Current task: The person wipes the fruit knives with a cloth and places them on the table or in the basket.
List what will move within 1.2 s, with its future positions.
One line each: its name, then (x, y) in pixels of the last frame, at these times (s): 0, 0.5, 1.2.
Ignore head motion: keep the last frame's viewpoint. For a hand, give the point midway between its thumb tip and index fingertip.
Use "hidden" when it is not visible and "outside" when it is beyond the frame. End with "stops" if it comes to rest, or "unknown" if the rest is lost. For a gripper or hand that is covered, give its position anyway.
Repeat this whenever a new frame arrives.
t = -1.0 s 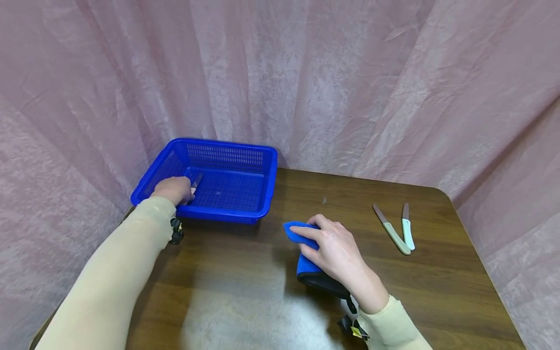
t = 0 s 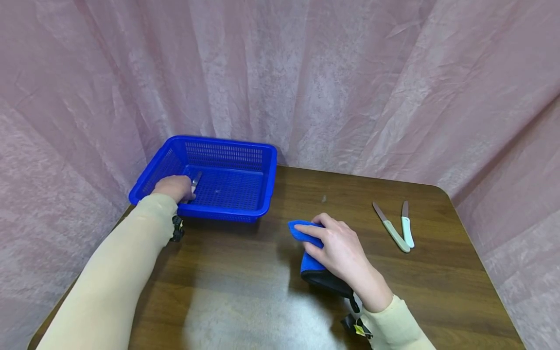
blue and black cloth: (316, 257) (320, 254) (337, 253)
left hand: (188, 199) (193, 191) (219, 171)
right hand: (297, 234) (302, 231) (321, 228)

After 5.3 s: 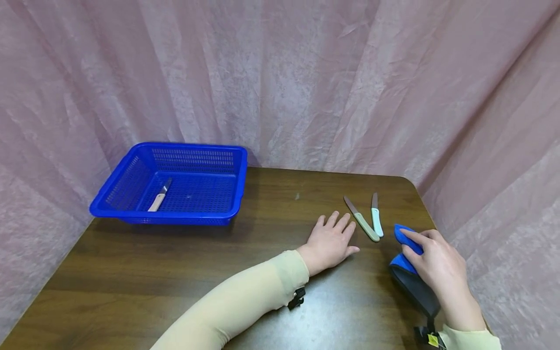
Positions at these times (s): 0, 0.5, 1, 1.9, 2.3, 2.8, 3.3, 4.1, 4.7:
pale green-handled fruit knife: (361, 219) (361, 219) (360, 217) (342, 218) (322, 214) (301, 215) (283, 219) (274, 219) (277, 222)
light blue-handled fruit knife: (375, 214) (375, 214) (375, 213) (359, 213) (340, 209) (319, 209) (302, 211) (295, 214) (295, 214)
blue and black cloth: (408, 262) (413, 264) (417, 266) (403, 261) (389, 256) (366, 252) (353, 252) (340, 249) (336, 249)
left hand: (353, 235) (368, 238) (383, 246) (366, 247) (346, 242) (324, 241) (307, 245) (294, 241) (284, 236)
right hand: (400, 238) (404, 239) (409, 241) (395, 237) (380, 232) (356, 229) (340, 229) (327, 225) (323, 224)

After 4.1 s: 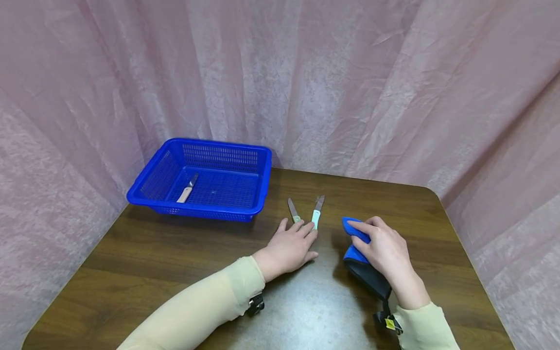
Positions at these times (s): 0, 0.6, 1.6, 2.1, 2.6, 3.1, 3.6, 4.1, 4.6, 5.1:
pale green-handled fruit knife: (297, 219) (299, 222) (294, 219) (292, 219) (295, 216) (300, 218) (295, 217) (284, 210) stops
blue and black cloth: (360, 254) (356, 253) (355, 252) (354, 253) (355, 254) (352, 253) (347, 249) (343, 243) (328, 239) (318, 240)
left hand: (313, 242) (304, 236) (290, 227) (285, 225) (285, 224) (289, 223) (281, 222) (271, 217) (271, 214) (272, 212)
right hand: (348, 229) (344, 228) (343, 227) (342, 228) (343, 229) (341, 228) (335, 225) (330, 217) (317, 212) (304, 214)

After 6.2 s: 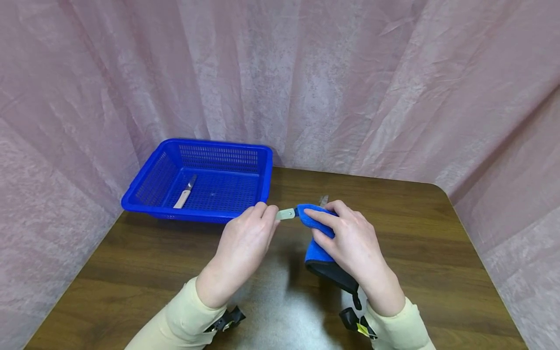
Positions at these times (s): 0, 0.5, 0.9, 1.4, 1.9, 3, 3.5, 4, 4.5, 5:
blue and black cloth: (321, 247) (329, 244) (332, 242) (335, 240) (336, 240) (320, 248) (323, 247) (329, 244) (334, 241) (344, 239)
right hand: (307, 219) (316, 216) (321, 213) (326, 212) (327, 210) (306, 221) (309, 219) (317, 216) (324, 213) (337, 209)

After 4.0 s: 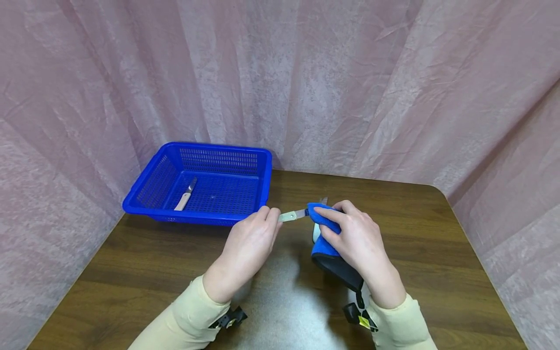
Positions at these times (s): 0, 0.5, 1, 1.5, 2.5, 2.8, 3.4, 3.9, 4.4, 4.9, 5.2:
blue and black cloth: (328, 244) (333, 241) (343, 239) (342, 239) (339, 241) (338, 241) (330, 245) (322, 250) (321, 250) (328, 246) (333, 243)
right hand: (316, 217) (323, 214) (335, 210) (335, 209) (331, 212) (328, 212) (318, 216) (306, 222) (306, 223) (315, 219) (321, 215)

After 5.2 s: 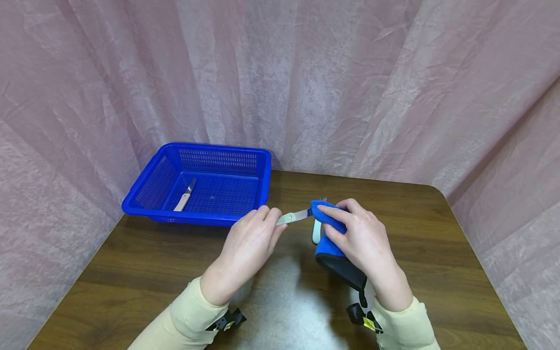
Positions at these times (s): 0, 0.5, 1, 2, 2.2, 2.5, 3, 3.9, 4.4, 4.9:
blue and black cloth: (332, 243) (338, 241) (337, 240) (319, 251) (320, 251) (323, 249) (329, 245) (337, 241) (340, 241) (344, 244)
right hand: (320, 215) (329, 212) (328, 212) (303, 223) (305, 223) (309, 221) (317, 217) (327, 212) (331, 213) (333, 216)

